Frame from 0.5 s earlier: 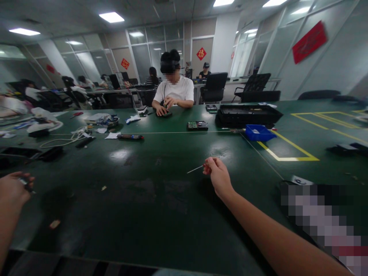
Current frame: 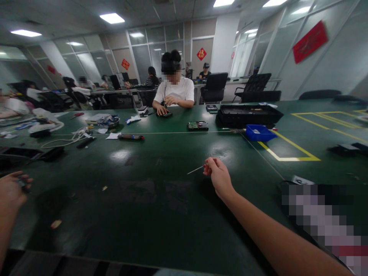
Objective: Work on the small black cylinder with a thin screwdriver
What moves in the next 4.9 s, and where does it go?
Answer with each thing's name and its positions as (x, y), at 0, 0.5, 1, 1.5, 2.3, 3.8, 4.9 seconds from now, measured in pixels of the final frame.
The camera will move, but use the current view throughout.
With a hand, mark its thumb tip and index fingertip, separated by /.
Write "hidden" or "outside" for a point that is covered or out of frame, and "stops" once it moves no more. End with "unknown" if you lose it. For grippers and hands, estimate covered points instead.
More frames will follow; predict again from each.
small black cylinder with silver rim: hidden hidden (115, 155) (166, 161) (175, 168) (175, 168) (179, 169)
thin screwdriver: (201, 168) (200, 169) (200, 168) (201, 169) (195, 169) (193, 167) (197, 166)
right hand: (208, 157)/(205, 162) (207, 157)/(205, 163) (207, 157)/(205, 163) (207, 158)/(205, 163) (201, 160)/(200, 164) (194, 167)/(195, 170) (204, 157)/(203, 162)

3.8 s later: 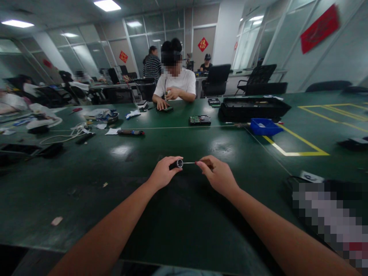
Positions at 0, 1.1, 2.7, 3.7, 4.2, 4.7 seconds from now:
small black cylinder with silver rim: (177, 164) (181, 165) (184, 170) hidden hidden (51, 171)
left hand: (181, 169)/(184, 159) (184, 169)/(188, 159) (191, 172)/(190, 169) unknown
right hand: (198, 163)/(199, 165) (208, 152)/(206, 157) (211, 153)/(209, 157) (208, 154)/(206, 160) stops

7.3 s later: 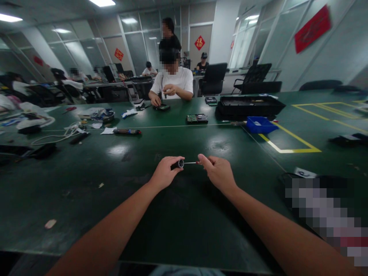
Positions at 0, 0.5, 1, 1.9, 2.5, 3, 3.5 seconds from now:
thin screwdriver: (197, 163) (194, 161) (195, 162) (197, 159) (200, 161) (207, 154) (207, 155)
left hand: (181, 168)/(185, 158) (179, 166)/(181, 156) (180, 168)/(183, 157) (183, 168)/(185, 157) (183, 169)/(186, 160) (190, 168)/(187, 163) (197, 171)/(198, 170)
right hand: (200, 155)/(205, 170) (196, 160)/(196, 164) (198, 156)/(195, 161) (202, 154)/(202, 153) (210, 150)/(208, 154) (219, 146)/(214, 149) (218, 147)/(214, 150)

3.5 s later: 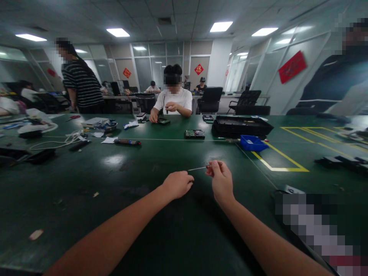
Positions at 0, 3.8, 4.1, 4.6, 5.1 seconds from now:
small black cylinder with silver rim: hidden (74, 162) (135, 159) (174, 182) (172, 177)
thin screwdriver: (202, 168) (197, 174) (197, 173) (197, 174) (193, 175)
left hand: (192, 184)/(193, 183) (74, 159)/(75, 153) (136, 156)/(138, 145) (174, 181)/(180, 175) (174, 182)/(178, 175)
right hand: (213, 161)/(209, 164) (204, 164)/(201, 169) (204, 164)/(201, 169) (204, 165)/(201, 169) (200, 167)/(199, 170)

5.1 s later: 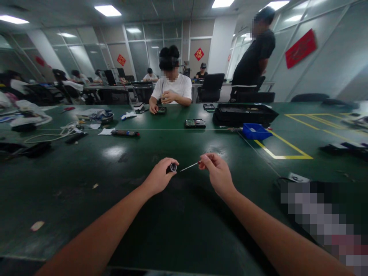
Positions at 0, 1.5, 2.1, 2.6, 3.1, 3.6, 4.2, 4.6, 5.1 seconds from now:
right hand: (202, 156)/(201, 159) (193, 161)/(202, 177) (191, 168)/(189, 165) (196, 163)/(193, 161) (204, 153)/(201, 160) (198, 157)/(196, 160) (197, 158)/(195, 160) (195, 162)/(196, 163) (198, 157)/(196, 158)

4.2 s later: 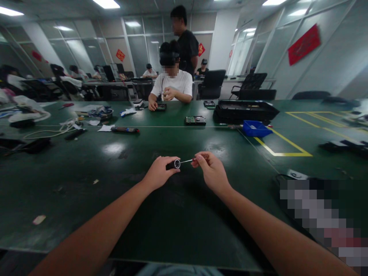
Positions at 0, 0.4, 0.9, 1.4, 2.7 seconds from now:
small black cylinder with silver rim: (174, 164) (175, 164) (174, 162) (176, 165) (165, 155)
left hand: (179, 169)/(181, 159) (179, 170)/(181, 160) (178, 167)/(180, 157) (179, 170)/(183, 161) (174, 155)/(172, 152)
right hand: (197, 154)/(195, 156) (195, 158)/(196, 159) (198, 153)/(197, 155) (206, 150)/(204, 155) (201, 154)/(199, 157)

